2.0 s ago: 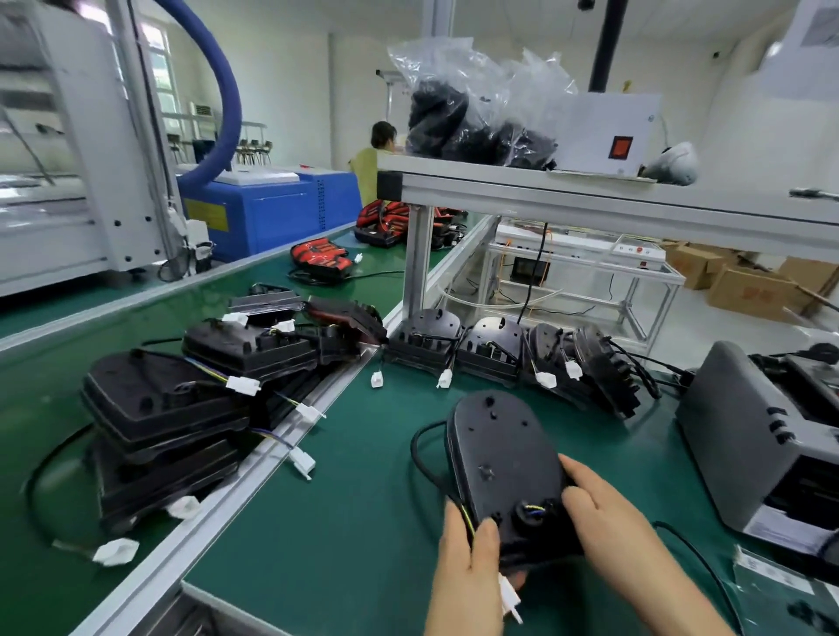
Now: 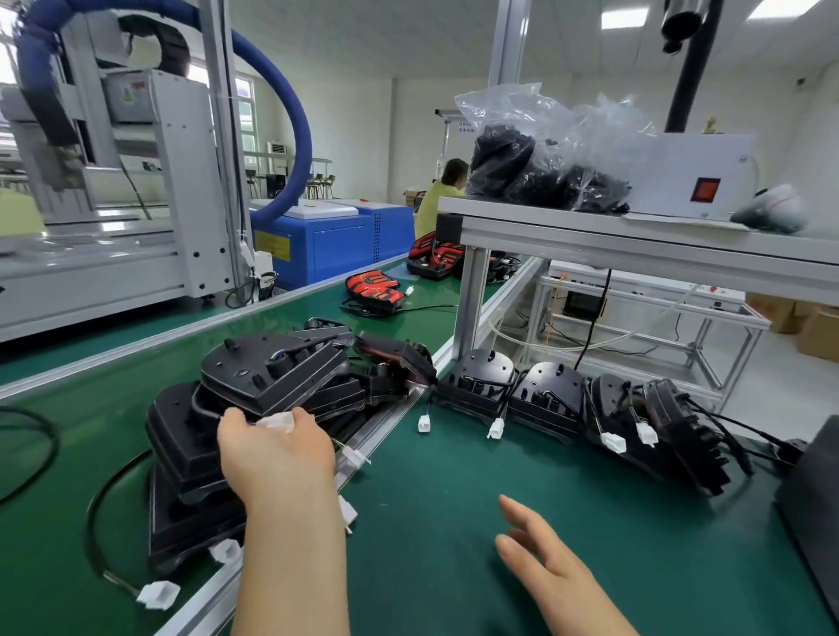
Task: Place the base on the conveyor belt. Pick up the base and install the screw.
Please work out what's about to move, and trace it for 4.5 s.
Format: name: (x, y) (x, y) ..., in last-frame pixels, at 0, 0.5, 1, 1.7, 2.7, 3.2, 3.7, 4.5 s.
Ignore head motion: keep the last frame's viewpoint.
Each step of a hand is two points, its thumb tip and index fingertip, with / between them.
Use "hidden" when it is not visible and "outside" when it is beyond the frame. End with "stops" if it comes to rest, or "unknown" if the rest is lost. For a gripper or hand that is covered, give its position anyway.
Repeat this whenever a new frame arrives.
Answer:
black lamp base with cable: (683, 434) (683, 434) (713, 447) (721, 440) (529, 351) (611, 563) (631, 625) outside
right hand: (494, 538)/(493, 492) (596, 597)/(596, 542) outside outside (651, 635)/(654, 568) outside/(695, 588) outside (684, 613)/(691, 627)

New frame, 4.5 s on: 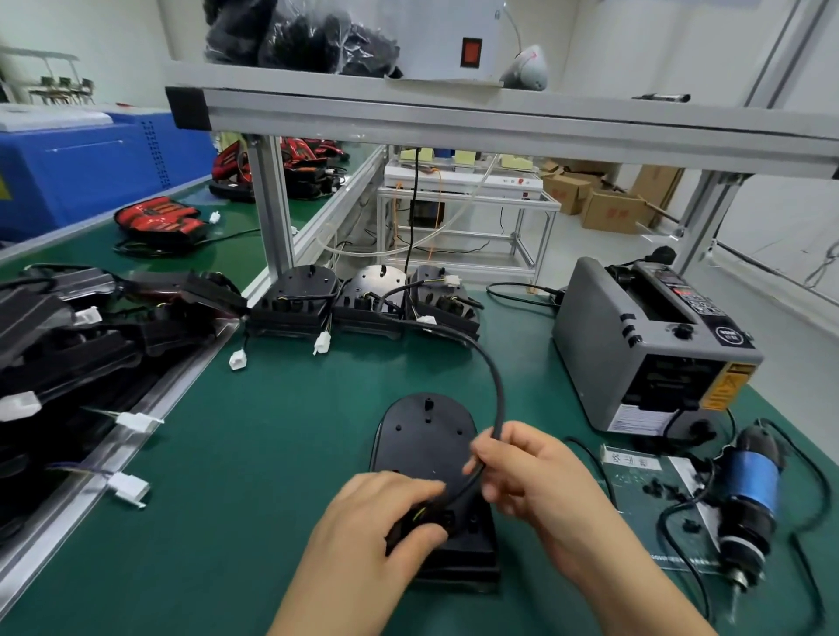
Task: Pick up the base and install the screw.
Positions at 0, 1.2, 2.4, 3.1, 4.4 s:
small black cable clamp: hidden hidden (615, 446) (483, 481) (469, 481)
left hand: (452, 528)/(456, 484) (456, 537)/(463, 534) (457, 536)/(461, 524) (477, 492)/(483, 498) (458, 488)/(479, 476)
right hand: (470, 447)/(474, 456) (676, 448)/(662, 447) (629, 442)/(616, 446) (484, 484)/(478, 487) (466, 500)/(463, 472)

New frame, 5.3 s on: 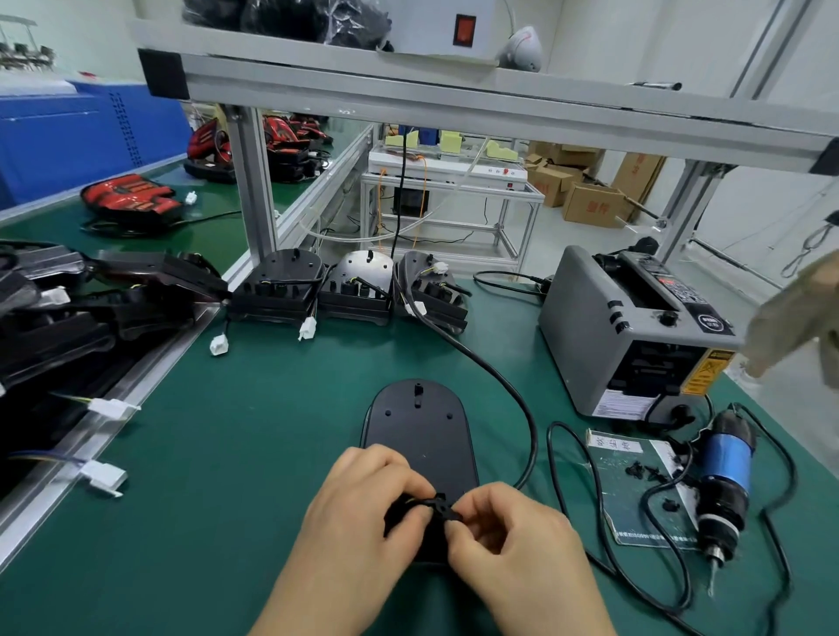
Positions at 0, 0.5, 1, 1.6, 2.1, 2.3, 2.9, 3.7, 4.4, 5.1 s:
small black cable clamp: (440, 506) (440, 505) (439, 499) (442, 496) (444, 488) (447, 487) (445, 494) stops
small screw: hidden hidden hidden hidden hidden hidden hidden hidden (494, 459) (446, 490)
left hand: (430, 511)/(438, 505) (426, 511)/(434, 510) (428, 509)/(433, 504) (444, 486)/(444, 476) (437, 494)/(448, 491) (440, 493)/(452, 496) (446, 512)/(448, 518) (448, 514)/(447, 513) (451, 511)/(446, 516) (451, 508)/(449, 500)
right hand: (440, 526)/(451, 529) (429, 515)/(453, 527) (439, 503)/(463, 499) (449, 484)/(459, 483) (447, 485)/(458, 476) (449, 496)/(453, 479) (455, 504)/(451, 490) (627, 455)/(622, 447) (496, 478)/(490, 466) (449, 492)/(445, 494)

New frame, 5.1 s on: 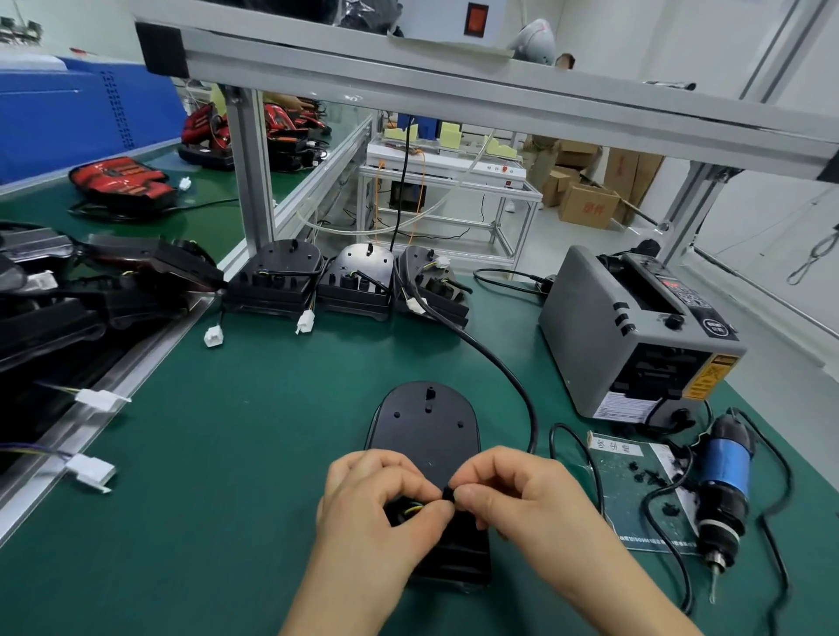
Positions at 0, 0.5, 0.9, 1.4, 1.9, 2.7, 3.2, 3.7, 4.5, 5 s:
black lamp base with cable: (429, 477) (429, 478) (429, 481) (432, 488) stops
small screw: (451, 492) (447, 491) (451, 498) (446, 504) (447, 500) (445, 505) (452, 524) (452, 525) (458, 528) (459, 523)
left hand: (455, 510)/(454, 503) (455, 514)/(452, 506) (424, 525)/(432, 523) (467, 563)/(450, 515) (448, 522)/(443, 489) (441, 529)/(436, 500) (435, 533)/(438, 530) (436, 530)/(430, 532) (441, 540)/(436, 526) (440, 540)/(442, 532)
right hand: (453, 494)/(450, 497) (445, 490)/(445, 499) (448, 494)/(453, 500) (440, 497)/(448, 506) (442, 492)/(447, 499) (438, 488)/(450, 501) (441, 514)/(458, 524) (440, 520)/(461, 521) (454, 531)/(464, 530) (452, 523)/(458, 518)

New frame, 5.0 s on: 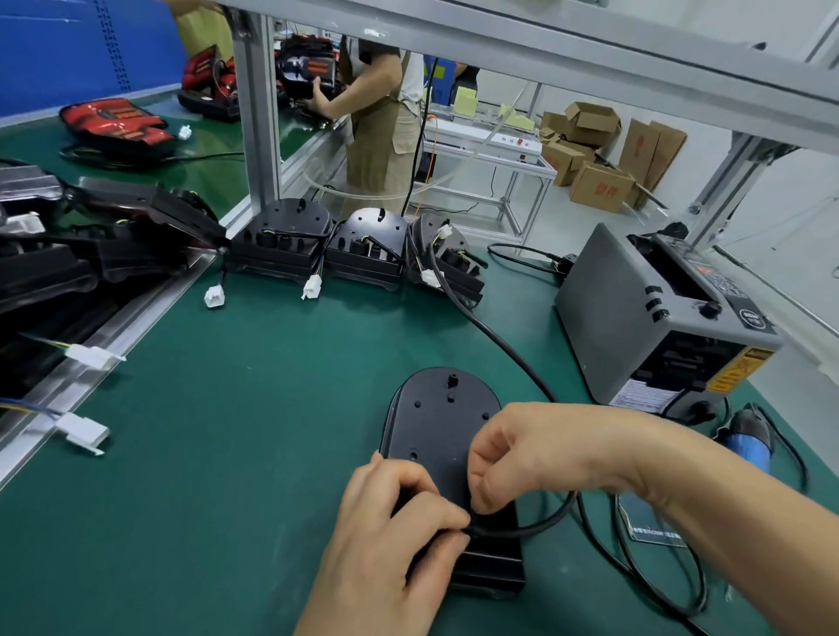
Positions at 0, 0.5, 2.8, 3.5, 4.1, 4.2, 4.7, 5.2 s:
blue and black electric screwdriver: (747, 454) (747, 454) outside (656, 319) (639, 322) (637, 321) (607, 327) (617, 317)
left hand: (457, 527)/(459, 519) (459, 523)/(464, 525) (438, 521)/(454, 539) (444, 522)/(459, 525) (440, 516)/(453, 530) (440, 516)/(453, 530) (441, 525)/(455, 529) (451, 525)/(459, 531)
right hand: (468, 509)/(474, 504) (462, 510)/(474, 498) outside (652, 251)/(604, 249) (624, 250)/(581, 245) (619, 249)/(572, 241) (563, 267)/(533, 240) (603, 245)/(569, 255)

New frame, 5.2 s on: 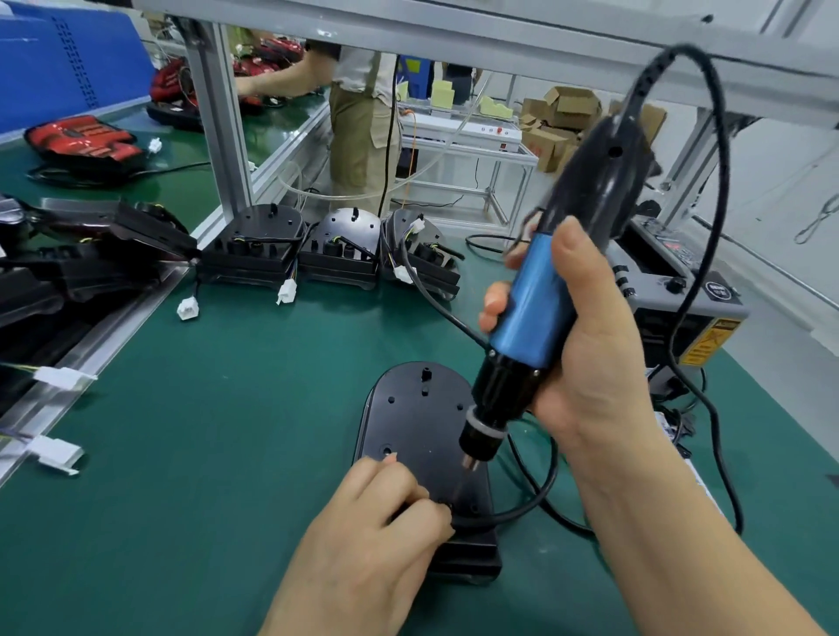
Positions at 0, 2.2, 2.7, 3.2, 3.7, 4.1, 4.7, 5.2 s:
blue and black electric screwdriver: (541, 299) (729, 454) stops
small piece of black tape: hidden hidden hidden (663, 337) (496, 391) (388, 452) stops
left hand: (426, 516)/(432, 521) (447, 511)/(445, 514) (445, 512)/(441, 519) (445, 514)/(442, 520) (377, 428)/(396, 441) (363, 434)/(373, 387) stops
right hand: (538, 229)/(515, 241) (659, 347)/(658, 356) (662, 335)/(657, 346) (668, 334)/(669, 346) (498, 381)/(507, 396) (386, 440)/(395, 449) (387, 433)/(395, 446) (387, 428)/(396, 441)

